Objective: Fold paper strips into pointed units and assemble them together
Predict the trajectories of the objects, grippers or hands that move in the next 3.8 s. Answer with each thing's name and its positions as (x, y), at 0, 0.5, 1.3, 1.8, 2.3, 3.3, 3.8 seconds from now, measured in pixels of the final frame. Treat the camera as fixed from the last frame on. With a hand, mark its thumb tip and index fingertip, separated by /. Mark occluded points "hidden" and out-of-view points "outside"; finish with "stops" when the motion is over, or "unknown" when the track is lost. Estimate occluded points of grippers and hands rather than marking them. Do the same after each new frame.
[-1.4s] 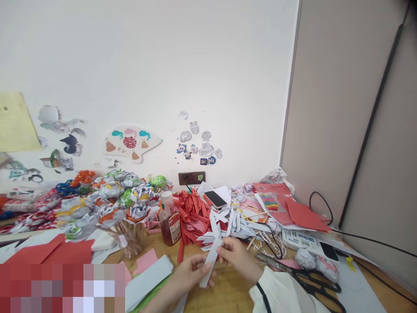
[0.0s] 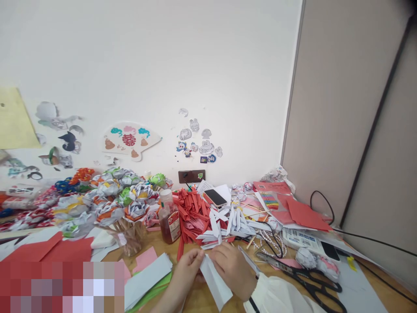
white paper strip folded to points: (216, 282) (216, 285) (214, 286) (220, 277) (214, 242) (209, 241) (210, 241)
left hand: (207, 250)/(203, 262) (211, 253)/(206, 264) (209, 254)/(206, 265) (208, 260)/(209, 270) (206, 249)/(203, 250) (214, 256)/(207, 260) (213, 254)/(208, 260)
right hand: (211, 258)/(208, 262) (210, 257)/(211, 259) (211, 259)/(211, 264) (211, 256)/(213, 264) (212, 259)/(206, 256) (213, 259)/(213, 260) (212, 254)/(212, 249)

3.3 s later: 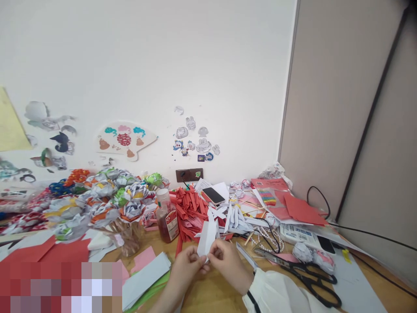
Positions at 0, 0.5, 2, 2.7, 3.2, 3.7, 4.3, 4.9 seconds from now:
white paper strip folded to points: (207, 239) (208, 239) (206, 263) hidden hidden (205, 257) (212, 262) (213, 269)
right hand: (211, 257)/(211, 257) (210, 252)/(210, 247) (216, 237)/(212, 237) (218, 194)/(217, 193) (225, 198)/(219, 195) (225, 191)/(218, 189) (214, 246)/(209, 246) (215, 250)/(207, 250)

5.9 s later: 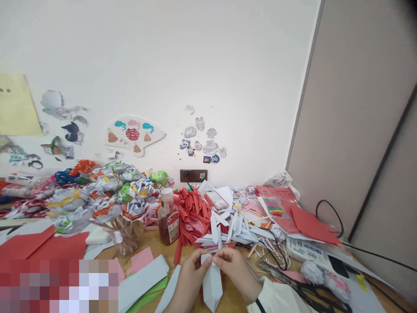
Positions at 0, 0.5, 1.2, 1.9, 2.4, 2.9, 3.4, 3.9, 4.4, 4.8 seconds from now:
white paper strip folded to points: (212, 283) (213, 285) (216, 286) (216, 285) (214, 277) (213, 277) (208, 242) (211, 246) (211, 243) (211, 242)
left hand: (213, 256)/(213, 258) (211, 254)/(212, 257) (213, 256)/(212, 261) (210, 258)/(209, 266) (211, 265)/(211, 276) (209, 267)/(211, 277) (207, 250)/(203, 260) (208, 252)/(205, 262) (212, 255)/(208, 263) (214, 256)/(210, 263)

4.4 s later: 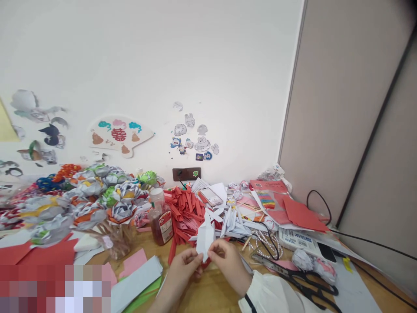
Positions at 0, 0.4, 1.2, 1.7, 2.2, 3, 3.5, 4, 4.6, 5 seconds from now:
white paper strip folded to points: (205, 241) (204, 240) (206, 240) (206, 241) (204, 243) (207, 250) (205, 255) (207, 259) (208, 263) (210, 269)
left hand: (205, 253)/(202, 260) (207, 253)/(204, 260) (210, 257)/(205, 259) (207, 255)/(205, 257) (199, 251)/(200, 255) (200, 247)/(202, 243) (197, 243)/(196, 251) (205, 254)/(201, 256) (204, 257)/(205, 261) (205, 260)/(206, 266)
right hand: (209, 253)/(208, 255) (209, 252)/(209, 255) (209, 255)/(209, 252) (209, 254)/(209, 247) (211, 245)/(212, 239) (216, 244)/(213, 242) (215, 246)/(211, 247) (212, 251)/(212, 259) (211, 256)/(209, 259) (209, 260)/(209, 264)

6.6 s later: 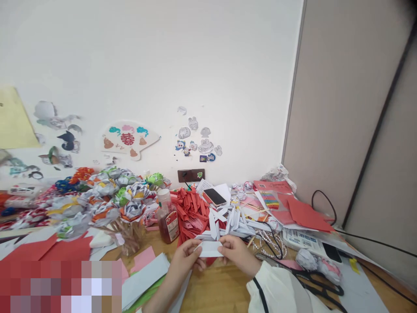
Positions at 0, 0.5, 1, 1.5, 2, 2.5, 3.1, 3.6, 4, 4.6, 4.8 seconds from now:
white paper strip folded to points: (210, 250) (210, 247) (210, 251) (209, 253) (209, 257) (212, 259) (210, 253) (210, 256) (206, 256) (214, 259) (212, 262)
left hand: (204, 246)/(203, 245) (202, 245)/(201, 244) (206, 245)/(202, 250) (209, 250)/(205, 251) (212, 254)/(209, 257) (212, 254)/(210, 256) (208, 248)/(207, 250) (205, 254)/(203, 253) (211, 258)/(210, 257) (211, 260)/(212, 265) (211, 260)/(211, 265)
right hand: (216, 248)/(217, 247) (218, 244)/(215, 241) (218, 247)/(213, 248) (215, 250)/(214, 254) (213, 255)/(213, 257) (213, 255)/(213, 260) (216, 252)/(211, 252) (215, 268)/(209, 259) (215, 255)/(211, 258) (215, 262)/(210, 252) (216, 260)/(213, 262)

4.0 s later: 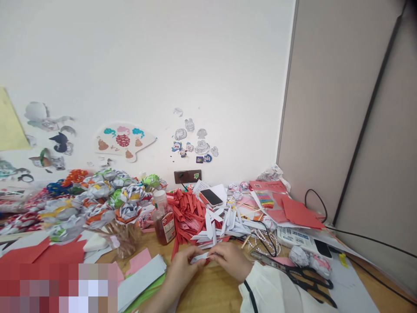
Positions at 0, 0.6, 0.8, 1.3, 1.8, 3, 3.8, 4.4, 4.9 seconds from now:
white paper strip folded to points: (202, 256) (209, 259) (208, 262) (209, 257) (208, 254) (231, 221) (224, 223) hidden hidden
left hand: (207, 258)/(206, 258) (207, 261)/(208, 266) (207, 260)/(207, 266) (204, 257)/(205, 258) (201, 255)/(200, 256) (196, 250)/(197, 245) (162, 266)/(167, 259) (186, 269)/(182, 271) (180, 269)/(187, 270)
right hand: (211, 255)/(207, 258) (211, 262)/(206, 253) (212, 260)/(209, 262) (217, 255)/(215, 259) (219, 251)/(216, 255) (232, 221)/(231, 230) (231, 219)/(229, 215) (218, 247)/(209, 245) (216, 253)/(207, 254)

